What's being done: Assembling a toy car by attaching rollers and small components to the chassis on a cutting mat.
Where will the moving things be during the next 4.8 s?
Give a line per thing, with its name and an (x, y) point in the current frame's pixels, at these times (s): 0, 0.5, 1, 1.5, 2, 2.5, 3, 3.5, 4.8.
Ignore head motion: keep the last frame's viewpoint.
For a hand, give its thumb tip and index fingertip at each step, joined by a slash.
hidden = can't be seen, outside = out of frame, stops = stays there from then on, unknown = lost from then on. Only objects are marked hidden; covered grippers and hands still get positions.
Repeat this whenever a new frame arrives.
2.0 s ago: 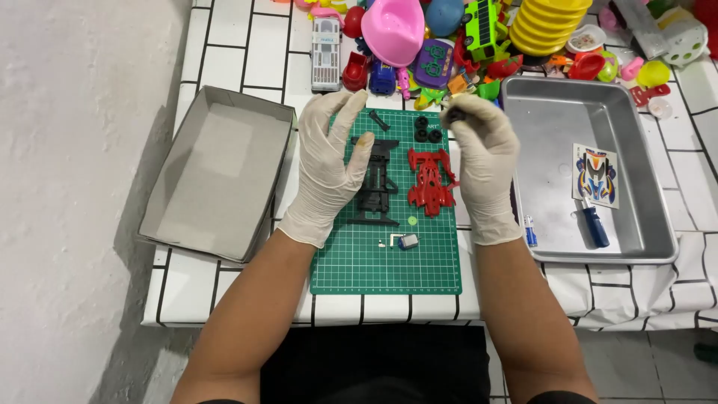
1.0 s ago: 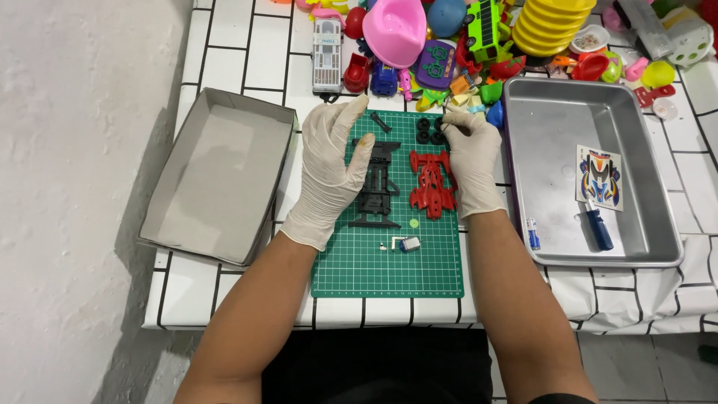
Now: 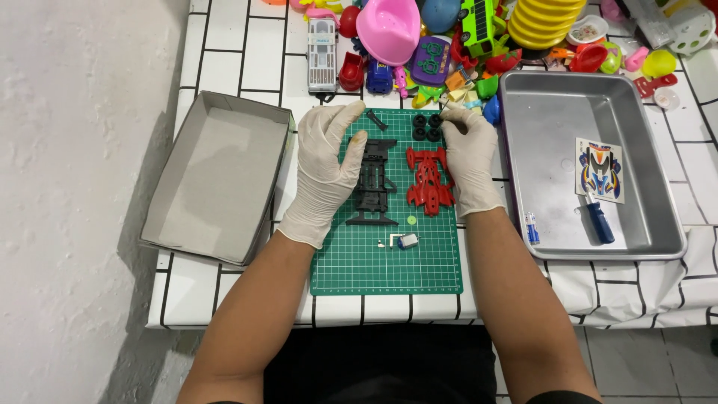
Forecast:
black toy wheel: (435, 120) (434, 121) (434, 121) (434, 121) (434, 121) (434, 121) (434, 121) (434, 121) (390, 110)
right hand: (445, 122)/(443, 112) (446, 138)/(445, 109) (431, 139)/(440, 102) (433, 138)/(439, 107) (429, 135)/(438, 103) (428, 135)/(438, 104) (425, 135)/(439, 100) (436, 113)/(451, 97) (403, 87)/(406, 82)

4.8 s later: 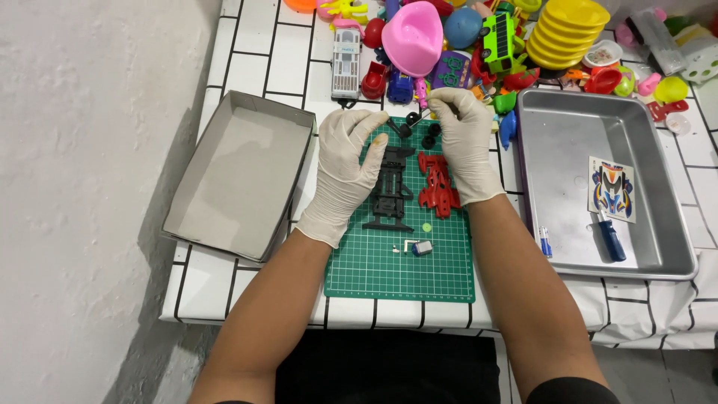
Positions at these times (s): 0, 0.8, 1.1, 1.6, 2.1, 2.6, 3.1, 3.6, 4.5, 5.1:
black toy wheel: (413, 118) (439, 129) (438, 131) (436, 132) (437, 131) (437, 131) (438, 131) (454, 132) stops
right hand: (427, 97)/(430, 92) (448, 111)/(450, 106) (437, 115)/(440, 109) (437, 125)/(446, 101) (443, 126)/(450, 100) (443, 129)/(450, 98) (442, 132)/(459, 86) (453, 138)/(453, 123) (455, 157)/(454, 149) (458, 161)/(459, 155)

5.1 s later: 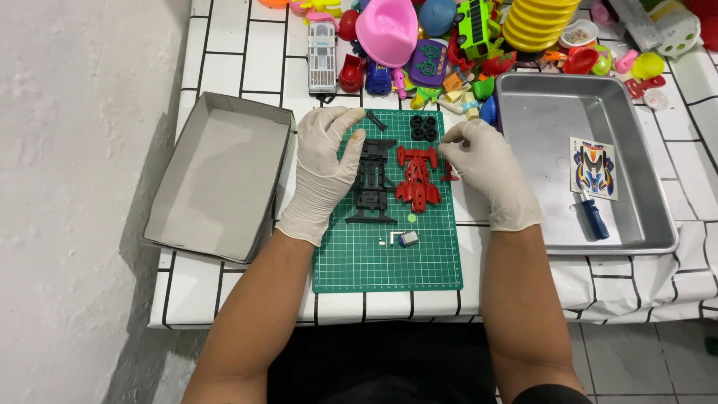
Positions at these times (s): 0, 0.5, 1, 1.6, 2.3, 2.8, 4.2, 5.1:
left hand: (358, 128)/(365, 112) (358, 127)/(364, 111) (359, 128)/(365, 111) (360, 128)/(365, 111) (361, 129)/(364, 110) (362, 149)/(332, 81) (330, 126)/(344, 116) (349, 136)/(353, 120)
right hand: (439, 149)/(440, 143) (444, 170)/(444, 165) (443, 176)/(443, 172) (443, 168)/(446, 164) (460, 131)/(457, 126) (456, 125)/(461, 103) (451, 124)/(469, 89) (452, 122)/(466, 93)

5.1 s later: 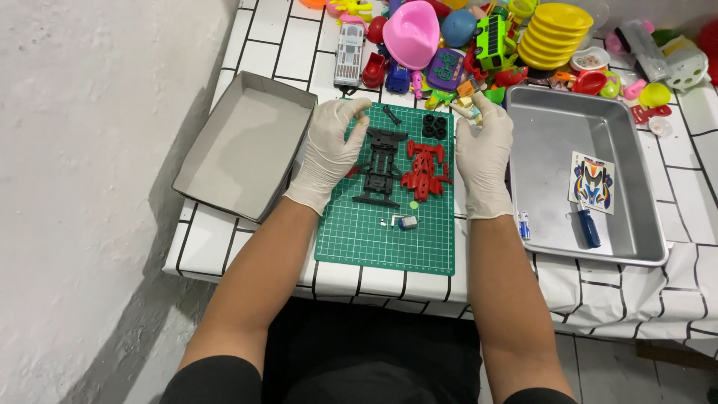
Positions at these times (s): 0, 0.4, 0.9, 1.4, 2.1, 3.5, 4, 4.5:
small red roller: (352, 172) (352, 172) (352, 172) (348, 166) (393, 121) (407, 122) (407, 121) (412, 119)
left hand: (367, 116)/(372, 102) (363, 129)/(370, 122) (340, 160)/(340, 158) (342, 169)/(339, 163) (401, 127)/(399, 126) (383, 154)/(394, 97) (381, 154)/(397, 107) (382, 155)/(398, 110)
right hand: (463, 122)/(478, 96) (464, 122)/(474, 99) (463, 122)/(468, 103) (464, 122)/(468, 103) (390, 133)/(394, 117) (408, 135)/(408, 118) (409, 133)/(408, 117) (416, 125)/(416, 115)

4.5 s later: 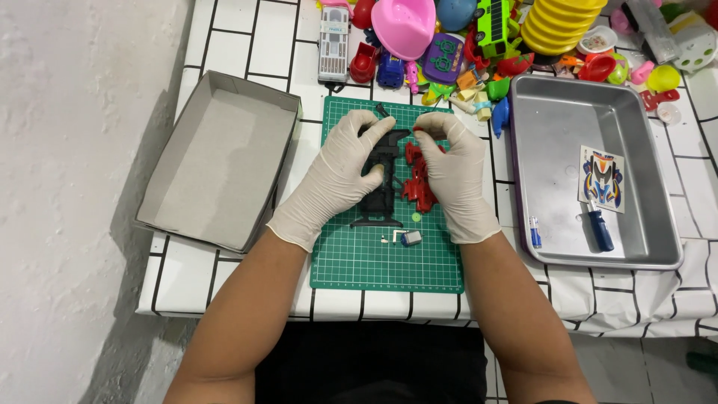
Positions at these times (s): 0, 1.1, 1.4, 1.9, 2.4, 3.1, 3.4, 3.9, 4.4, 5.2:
black toy car chassis: (379, 180) (381, 184) (379, 186) (378, 188) (376, 186) (376, 184) (375, 181) (372, 174) (368, 147) (365, 139)
small red roller: (414, 130) (407, 136) (403, 138) (404, 140) (404, 138) (400, 135) (398, 131) (387, 120) (381, 107) (374, 99)
left hand: (378, 167)/(395, 116) (382, 169)/(395, 116) (389, 159)/(391, 128) (391, 160)/(391, 133) (391, 158)/(389, 130) (389, 158)/(387, 129) (388, 155)/(384, 126) (381, 143)/(372, 117) (380, 128)/(368, 103) (369, 121)/(365, 98)
right hand: (415, 130)/(415, 120) (406, 142)/(404, 124) (401, 142)/(399, 127) (404, 146)/(403, 132) (404, 144)/(404, 121) (409, 141)/(410, 114) (416, 135)/(415, 110) (415, 134)/(410, 115) (352, 230)/(344, 220) (335, 205)/(340, 211)

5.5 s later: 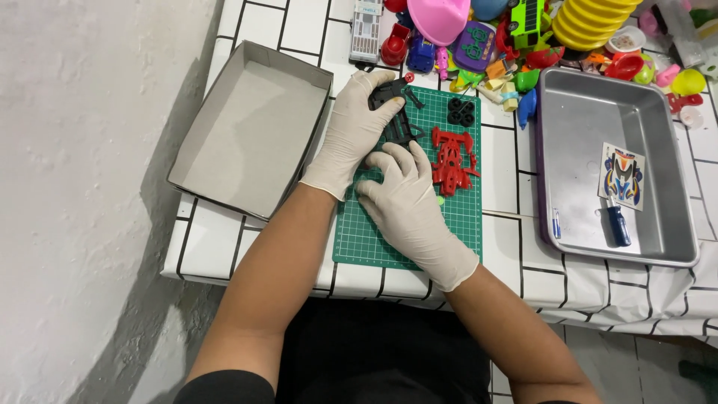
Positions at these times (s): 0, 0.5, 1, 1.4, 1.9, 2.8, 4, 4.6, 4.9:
black toy car chassis: (395, 118) (398, 121) (413, 156) (425, 179) (423, 179) (421, 177) stops
small red roller: (408, 77) (412, 78) (432, 100) (448, 123) (443, 124) (443, 124) (443, 120) (445, 125) (447, 126)
left hand: (401, 100)/(398, 75) (398, 91)/(398, 74) (418, 116)/(417, 95) (432, 137)/(433, 114) (429, 136)/(430, 113) (430, 137)/(436, 112) (425, 135)/(436, 109) (428, 137)/(441, 108) (431, 140)/(445, 112)
right hand: (361, 192)/(364, 191) (360, 189)/(367, 192) (465, 101)/(464, 100) (455, 110)/(453, 110) (450, 118)/(448, 119) (447, 119)/(446, 116) (452, 115)/(449, 111) (449, 122)/(448, 115) (452, 126)/(451, 121)

